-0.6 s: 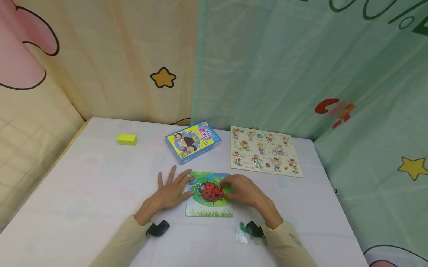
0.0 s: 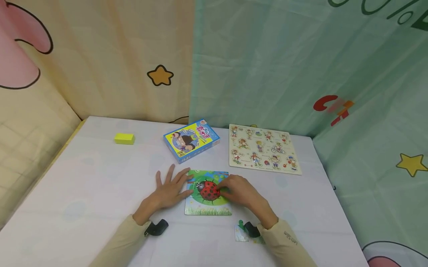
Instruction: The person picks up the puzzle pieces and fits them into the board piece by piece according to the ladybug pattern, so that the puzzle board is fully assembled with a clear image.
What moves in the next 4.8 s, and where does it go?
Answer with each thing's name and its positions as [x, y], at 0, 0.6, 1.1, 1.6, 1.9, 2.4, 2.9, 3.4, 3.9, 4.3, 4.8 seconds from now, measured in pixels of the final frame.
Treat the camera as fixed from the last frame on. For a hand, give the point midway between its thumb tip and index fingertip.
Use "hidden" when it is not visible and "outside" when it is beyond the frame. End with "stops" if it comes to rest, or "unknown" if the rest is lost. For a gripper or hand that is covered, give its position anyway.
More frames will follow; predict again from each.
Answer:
pale blue and green corner puzzle piece: [241, 232] [241, 232] [241, 232] [241, 232] [241, 232] [241, 232] [241, 232] [241, 232] [241, 231] [241, 231] [221, 221]
right hand: [217, 193] [216, 194] [216, 194] [214, 197] [215, 198] [215, 194] [222, 196] [235, 226] [239, 232] [240, 234] [221, 227]

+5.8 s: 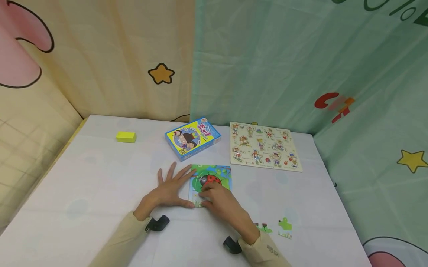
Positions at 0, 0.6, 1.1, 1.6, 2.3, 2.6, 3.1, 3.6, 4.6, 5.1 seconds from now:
puzzle piece with ladybug legs and grass: [264, 228] [264, 228] [262, 230] [261, 230] [263, 231] [262, 231] [248, 220] [231, 202] [211, 199] [211, 200]
right hand: [199, 201] [199, 201] [220, 214] [247, 229] [256, 233] [256, 233] [244, 221] [227, 205] [208, 203] [207, 203]

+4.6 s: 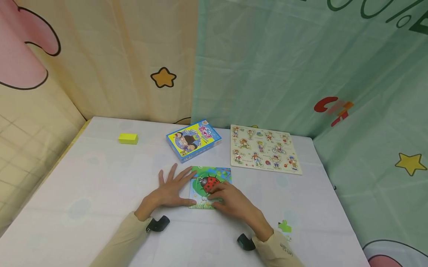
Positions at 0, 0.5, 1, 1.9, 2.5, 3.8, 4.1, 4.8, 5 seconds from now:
lime green and white corner puzzle piece: [285, 229] [285, 229] [285, 229] [284, 231] [285, 231] [232, 198] [227, 199] stops
right hand: [208, 204] [207, 204] [217, 204] [274, 231] [277, 233] [223, 200] [219, 201] stops

